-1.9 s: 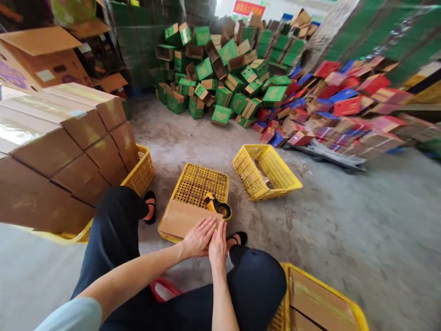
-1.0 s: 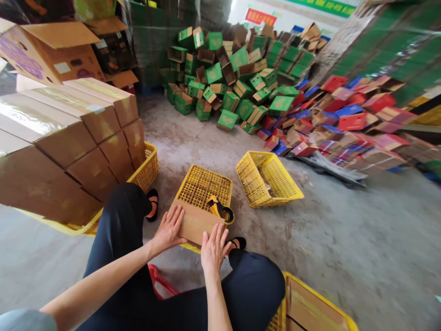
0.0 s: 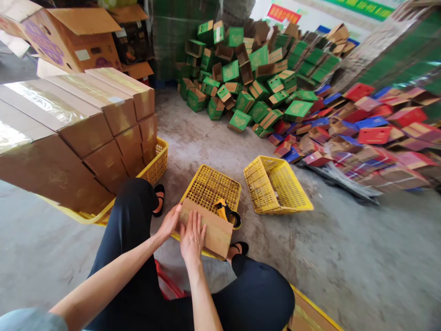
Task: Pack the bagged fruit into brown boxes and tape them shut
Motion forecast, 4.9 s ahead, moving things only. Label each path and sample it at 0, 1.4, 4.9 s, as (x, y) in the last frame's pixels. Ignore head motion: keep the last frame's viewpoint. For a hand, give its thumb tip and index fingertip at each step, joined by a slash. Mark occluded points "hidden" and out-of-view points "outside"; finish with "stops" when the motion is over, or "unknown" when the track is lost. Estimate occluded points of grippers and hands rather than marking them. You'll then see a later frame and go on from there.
taped brown cardboard box: (205, 230) (204, 230) (217, 230)
left hand: (180, 205)/(183, 202) (182, 208)/(182, 204) (212, 223)/(208, 212)

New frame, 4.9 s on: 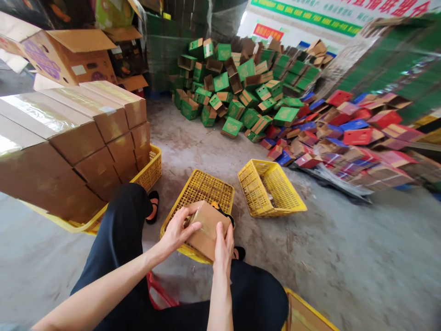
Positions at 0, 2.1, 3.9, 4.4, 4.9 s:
taped brown cardboard box: (206, 230) (197, 236) stops
left hand: (201, 223)/(198, 213) (175, 214)/(175, 212) unknown

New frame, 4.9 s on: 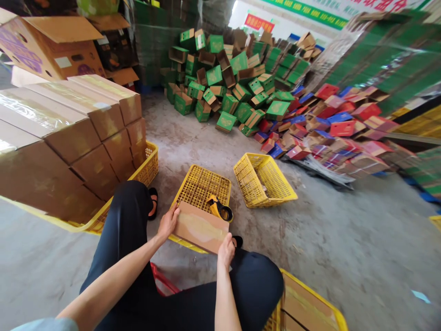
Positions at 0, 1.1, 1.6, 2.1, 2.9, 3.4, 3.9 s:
left hand: (179, 209)/(178, 203) (196, 252)/(200, 223) (192, 232)/(191, 209) (188, 222)/(188, 207) (199, 245)/(203, 220) (179, 239)/(186, 216) (186, 244)/(189, 218)

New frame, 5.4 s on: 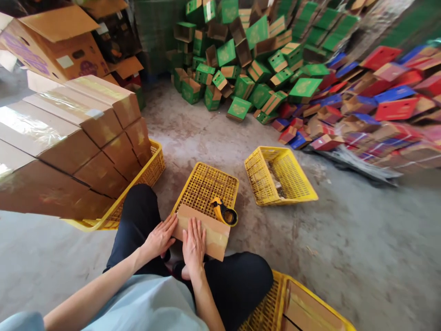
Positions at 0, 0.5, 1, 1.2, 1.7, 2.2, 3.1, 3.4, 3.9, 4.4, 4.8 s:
left hand: (170, 238)/(178, 219) (185, 230)/(188, 211) (187, 237)/(182, 205) (189, 237)/(181, 205) (197, 248)/(201, 224) (185, 235)/(183, 212) (188, 232)/(187, 210) (190, 241)/(186, 210) (178, 246)/(186, 221) (187, 251)/(192, 227) (185, 224)/(178, 207)
right hand: (185, 232)/(189, 219) (208, 232)/(216, 220) (218, 241)/(227, 231) (212, 251)/(222, 239) (195, 242)/(200, 229) (210, 250)/(222, 238) (203, 239)/(210, 227) (207, 239)/(217, 228) (196, 252)/(202, 237) (191, 245)/(195, 231) (214, 243)/(227, 234)

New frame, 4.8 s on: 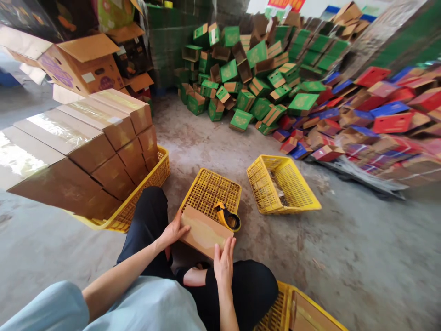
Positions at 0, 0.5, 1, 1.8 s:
taped brown cardboard box: (205, 234) (200, 225) (206, 229) (217, 237)
left hand: (189, 225)/(183, 210) (196, 217)/(193, 198) (214, 271)/(218, 228) (211, 261)/(212, 221)
right hand: (217, 245)/(230, 238) (216, 235)/(226, 232) (218, 246)/(224, 232) (223, 247)/(234, 232)

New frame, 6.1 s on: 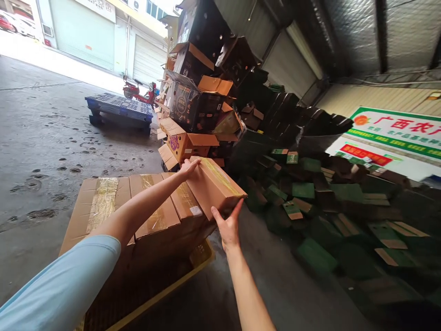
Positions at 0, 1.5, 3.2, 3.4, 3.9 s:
open brown cardboard box with bagged fruit: (232, 218) (149, 98) hidden hidden hidden
right hand: (214, 206)/(242, 198) (215, 233)/(240, 219) unknown

